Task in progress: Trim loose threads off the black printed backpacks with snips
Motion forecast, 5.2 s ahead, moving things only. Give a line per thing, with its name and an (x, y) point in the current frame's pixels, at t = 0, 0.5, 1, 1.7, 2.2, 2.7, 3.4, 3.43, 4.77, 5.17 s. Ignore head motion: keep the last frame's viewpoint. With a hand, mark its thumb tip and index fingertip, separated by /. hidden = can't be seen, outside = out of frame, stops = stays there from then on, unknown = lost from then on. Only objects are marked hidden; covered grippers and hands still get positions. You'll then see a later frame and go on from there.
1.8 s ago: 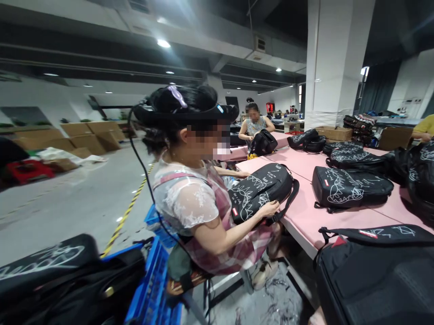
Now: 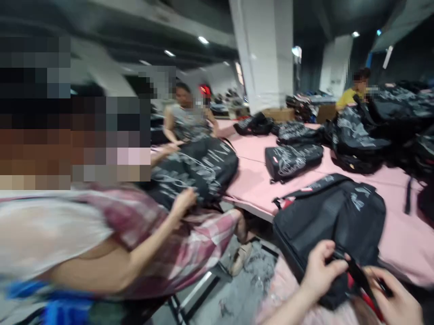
black printed backpack: (330, 230) (322, 210) (321, 209) (320, 209) (321, 209) (319, 211) (320, 212) (320, 212) (323, 224) (326, 225)
thread snips with red ribbon: (381, 285) (376, 265) (371, 261) (371, 249) (350, 232) (352, 244) (342, 244) (342, 244) (354, 251) (371, 242)
left hand: (348, 268)/(337, 251) (347, 261)/(341, 246) (345, 259)/(340, 246) (350, 260)/(340, 244) (337, 251)/(330, 240) (328, 238)/(328, 238) (329, 243)/(330, 242) (329, 243)/(331, 242) (346, 280)/(338, 265) unknown
right hand: (364, 277)/(364, 270) (378, 270)/(370, 264) (371, 264)/(364, 256) (369, 253)/(366, 247) (341, 229)/(350, 236) (355, 249)/(354, 243) (347, 248)/(342, 242) (347, 247)/(342, 242) (339, 254)/(339, 247) (354, 237)/(356, 232)

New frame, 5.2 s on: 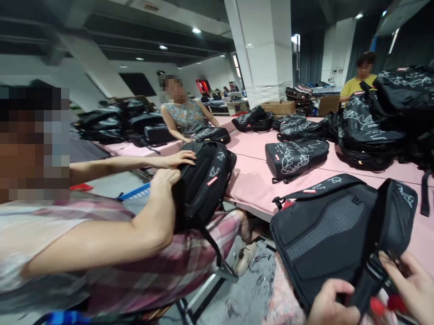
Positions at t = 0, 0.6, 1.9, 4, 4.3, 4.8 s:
black printed backpack: (339, 239) (334, 233) (339, 227) (329, 249) (328, 245) (327, 238)
thread snips with red ribbon: (398, 265) (394, 305) (352, 278) hidden hidden hidden
right hand: (376, 257)/(376, 248) (386, 301)/(384, 298) (355, 281)/(348, 277) unknown

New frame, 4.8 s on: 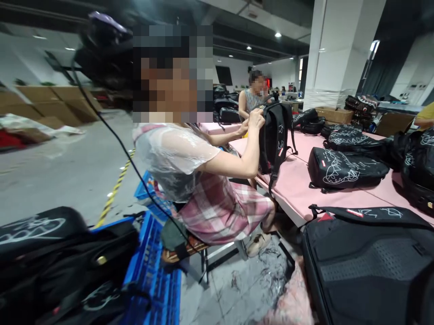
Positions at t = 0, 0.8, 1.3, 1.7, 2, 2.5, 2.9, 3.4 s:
black printed backpack: (376, 269) (387, 264) (384, 262) (386, 262) (384, 261) (382, 258) (380, 256) (380, 261)
left hand: (342, 277)/(357, 292) outside/(387, 323) outside outside outside outside outside outside

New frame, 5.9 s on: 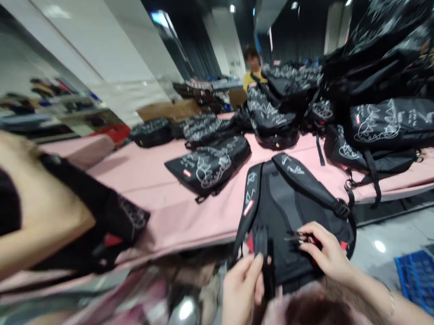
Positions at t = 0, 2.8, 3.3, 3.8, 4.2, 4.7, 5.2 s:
black printed backpack: (292, 221) (274, 180) (254, 177) (264, 170) (262, 165) (262, 164) (265, 162)
thread snips with red ribbon: (300, 238) (315, 198) (299, 216) (305, 194) (290, 189) (290, 187) (296, 177)
left hand: (261, 262)/(263, 278) (224, 192)/(203, 178) (246, 208)/(240, 197) (282, 183)/(278, 187) (273, 186)/(275, 188) (274, 187)/(275, 189) (269, 189)/(275, 194)
right hand: (305, 248)/(298, 242) (310, 194)/(311, 178) (298, 216)/(289, 202) (307, 195)/(297, 197) (299, 190)/(294, 204) (298, 185)/(293, 201) (303, 176)/(294, 189)

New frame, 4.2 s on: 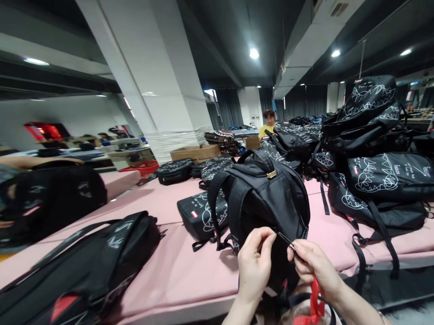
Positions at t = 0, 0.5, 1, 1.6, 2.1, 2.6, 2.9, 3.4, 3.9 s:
black printed backpack: (264, 215) (265, 215) (266, 215) (268, 228) (267, 226) (267, 226) (261, 228) (250, 235) (250, 241)
thread snips with red ribbon: (288, 242) (287, 240) (293, 229) (293, 195) (286, 198) (281, 223) (319, 180) (271, 186) (272, 199)
left hand: (272, 237)/(274, 239) (273, 238)/(274, 241) (267, 242)/(272, 246) (264, 178)/(263, 183) (265, 178)/(263, 185) (211, 181)/(216, 186) (249, 219)/(252, 208) (229, 196)/(230, 177) (229, 195)/(234, 189)
right hand: (295, 244)/(291, 259) (294, 239)/(291, 256) (298, 229)/(292, 242) (286, 194)/(286, 195) (278, 195)/(280, 196) (279, 226)/(284, 210) (311, 173)/(314, 176) (260, 191)/(261, 187) (275, 206)/(271, 206)

